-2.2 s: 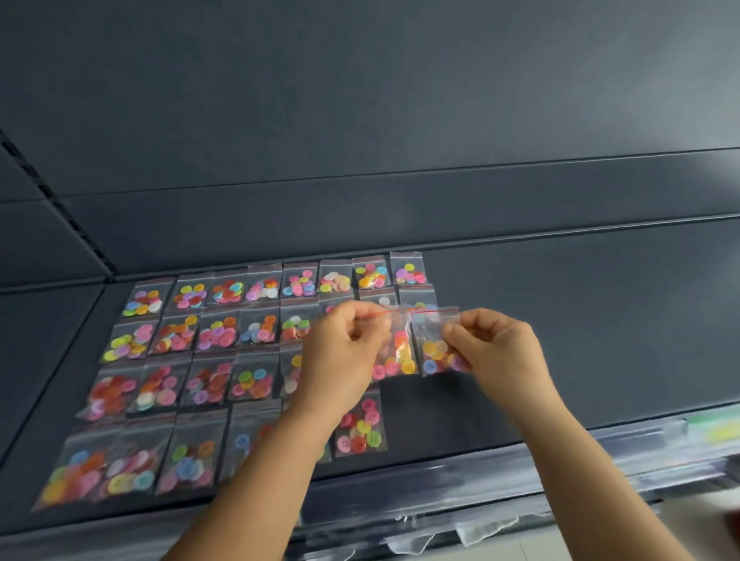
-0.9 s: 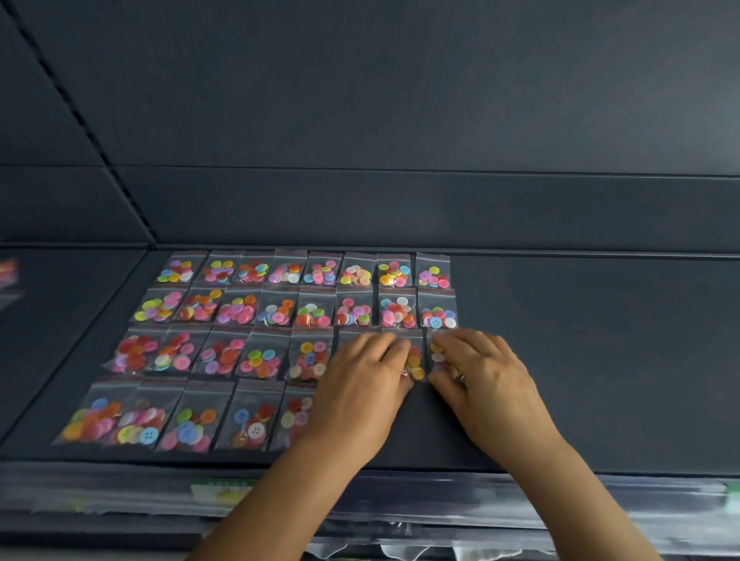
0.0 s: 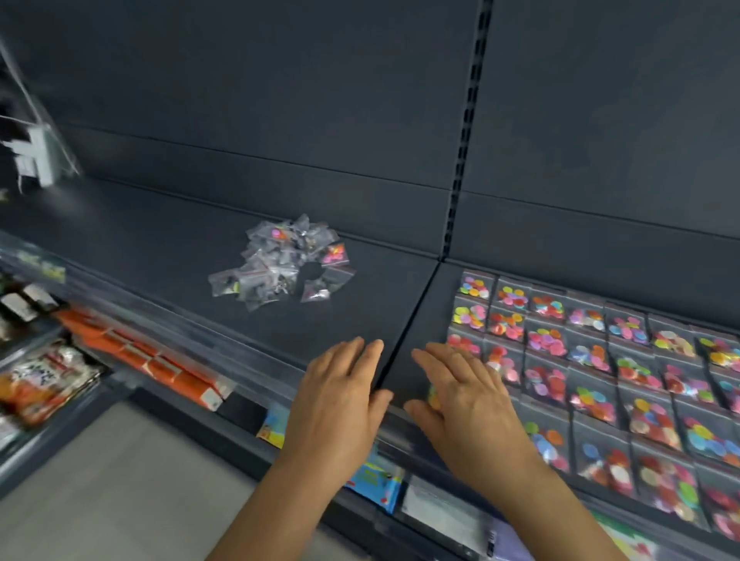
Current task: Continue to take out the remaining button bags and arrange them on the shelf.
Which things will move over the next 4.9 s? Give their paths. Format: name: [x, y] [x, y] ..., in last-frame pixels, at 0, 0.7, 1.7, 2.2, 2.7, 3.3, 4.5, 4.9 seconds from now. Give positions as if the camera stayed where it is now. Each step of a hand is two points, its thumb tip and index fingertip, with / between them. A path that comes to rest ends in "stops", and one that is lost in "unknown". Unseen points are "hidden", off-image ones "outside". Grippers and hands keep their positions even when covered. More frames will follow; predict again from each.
bag of orange and purple buttons: [279, 234] [279, 234] [280, 228] [296, 250] [327, 281] [507, 343] outside outside
bag of pink and yellow buttons: [334, 253] [334, 253] [329, 251] [314, 235] [337, 267] [536, 352] outside outside
left hand: [389, 396]/[377, 343] [274, 280]/[272, 243] [270, 220]/[272, 224] [293, 238]/[298, 241] [337, 262]/[336, 259] [532, 313]/[534, 316] outside outside
right hand: [406, 411]/[418, 358] [292, 285]/[304, 252] [336, 253]/[336, 251] [318, 245]/[320, 235] [356, 267]/[354, 265] [532, 349]/[536, 347] outside outside

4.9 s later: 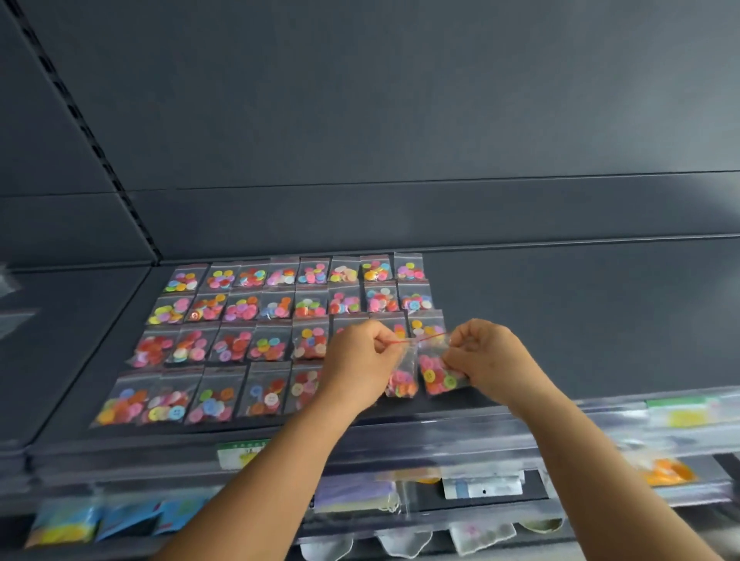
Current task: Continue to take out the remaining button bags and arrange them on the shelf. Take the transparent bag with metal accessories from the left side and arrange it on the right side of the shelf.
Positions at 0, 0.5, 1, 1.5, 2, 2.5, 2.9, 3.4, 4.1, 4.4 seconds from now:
clear bag of metal accessories: outside outside outside outside outside outside outside [24, 339] outside [0, 314]
left hand: [401, 340]/[400, 339] [411, 374]/[411, 362] [415, 380]/[406, 371] [348, 365]/[332, 314] [79, 409]/[57, 355] outside outside outside outside outside
right hand: [446, 354]/[449, 349] [431, 386]/[428, 392] [425, 383]/[424, 379] [357, 372]/[355, 313] [80, 407]/[95, 342] outside outside [2, 329]/[31, 311] outside outside

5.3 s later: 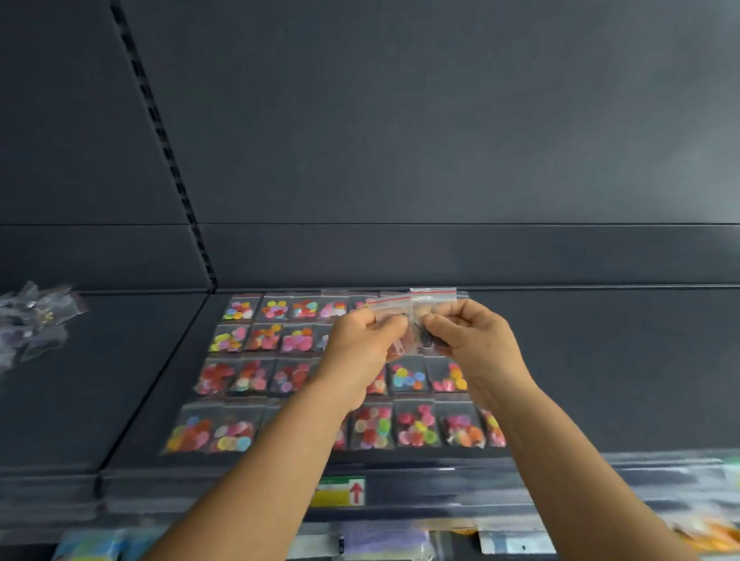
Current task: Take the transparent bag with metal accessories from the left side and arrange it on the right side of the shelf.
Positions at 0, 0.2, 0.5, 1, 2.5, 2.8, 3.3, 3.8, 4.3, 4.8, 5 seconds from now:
clear bag of pink metal accessories: [394, 326] [448, 321] [499, 304] [551, 290] [556, 301] stops
clear bag of metal accessories: [434, 320] [480, 315] [524, 305] [574, 292] [569, 302] [570, 301] [576, 300] stops
left hand: [405, 316]/[405, 318] [451, 296]/[459, 305] [515, 282]/[510, 287] [559, 270]/[557, 276] [564, 302]/[554, 291] [562, 301]/[552, 294] [558, 303]/[541, 267] [440, 361]/[407, 312] [154, 500]/[106, 435] outside outside
right hand: [422, 316]/[428, 318] [472, 310]/[476, 313] [512, 302]/[519, 305] [579, 280]/[575, 289] [575, 307]/[566, 302] [576, 306]/[566, 302] [564, 311]/[554, 279] [452, 362]/[435, 311] [179, 499]/[180, 417] outside outside

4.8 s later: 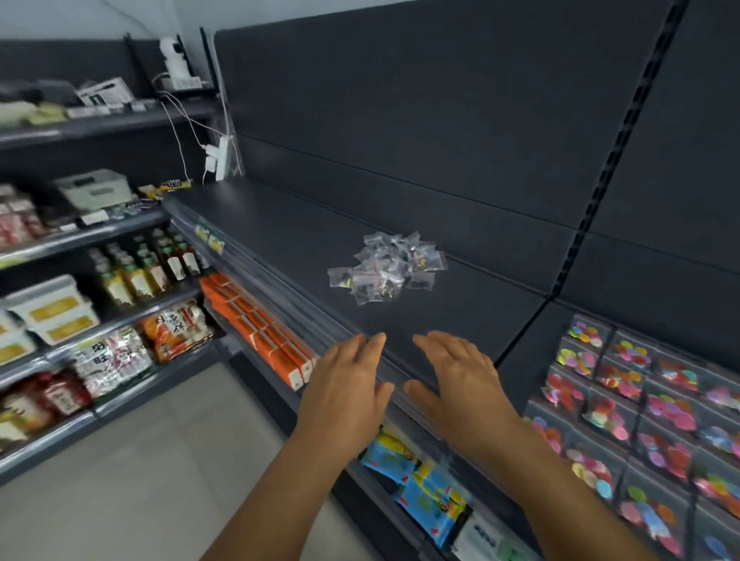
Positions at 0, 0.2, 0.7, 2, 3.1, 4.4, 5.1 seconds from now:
clear bag of metal accessories: hidden hidden [358, 283] [446, 302] outside hidden outside
clear bag of metal accessories: hidden hidden [387, 290] [477, 307] hidden hidden outside
left hand: [395, 368]/[383, 312] [372, 319]/[364, 277] [372, 293]/[375, 283] [447, 296]/[446, 271] unknown
right hand: [403, 375]/[414, 324] [381, 322]/[390, 285] [388, 293]/[385, 282] [467, 303]/[467, 297] unknown

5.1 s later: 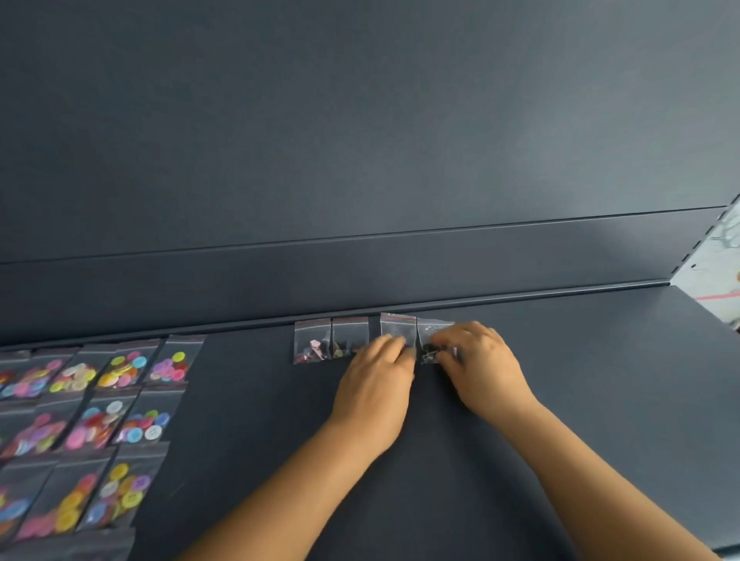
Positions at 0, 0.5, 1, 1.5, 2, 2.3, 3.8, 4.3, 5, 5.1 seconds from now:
clear bag of metal accessories: [398, 332] [385, 328] [388, 329] [382, 335] stops
clear bag of metal accessories: [435, 340] [420, 331] [418, 328] [421, 333] stops
left hand: [400, 401]/[407, 367] [383, 390]/[392, 364] [392, 352]/[393, 335] [335, 380]/[331, 333] outside outside outside outside outside outside
right hand: [444, 352]/[430, 340] [428, 338]/[413, 332] [424, 333]/[417, 330] [365, 370]/[370, 335] outside outside outside outside outside outside

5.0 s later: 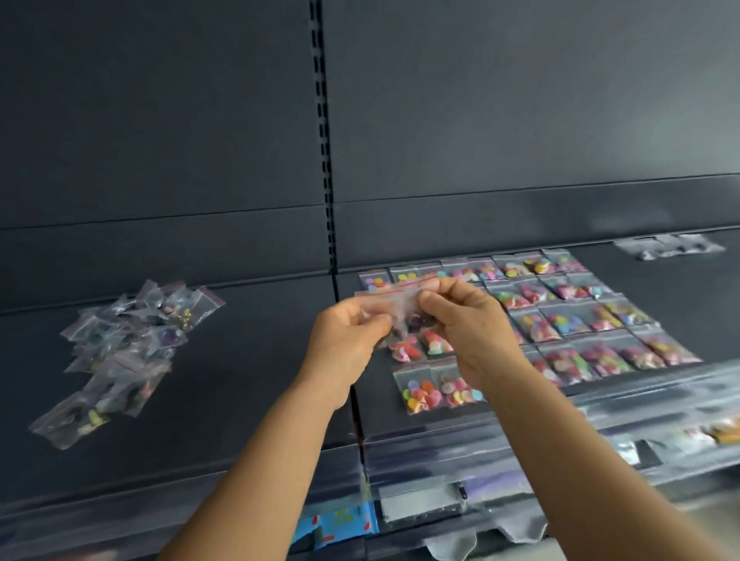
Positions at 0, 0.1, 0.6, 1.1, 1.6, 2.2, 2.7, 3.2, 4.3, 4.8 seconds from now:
clear bag of metal accessories: [384, 315] [435, 311] [689, 292] outside [687, 254] [689, 262] [699, 258] [701, 256] outside hidden
clear bag of dark metal accessories: [416, 307] [478, 302] outside outside outside [733, 252] outside outside outside hidden
left hand: [391, 316]/[398, 308] [443, 309]/[450, 302] [683, 277]/[697, 286] outside [671, 247]/[681, 255] [665, 257]/[644, 245] [684, 263]/[666, 257] [683, 264]/[665, 255] [615, 341]/[574, 304] [417, 485]/[355, 445]
right hand: [417, 297]/[416, 297] [466, 291]/[466, 296] [720, 275]/[718, 284] outside [726, 250]/[724, 254] [701, 263]/[690, 249] [694, 266]/[684, 268] [694, 267]/[680, 265] [615, 346]/[582, 298] [437, 468]/[401, 397]

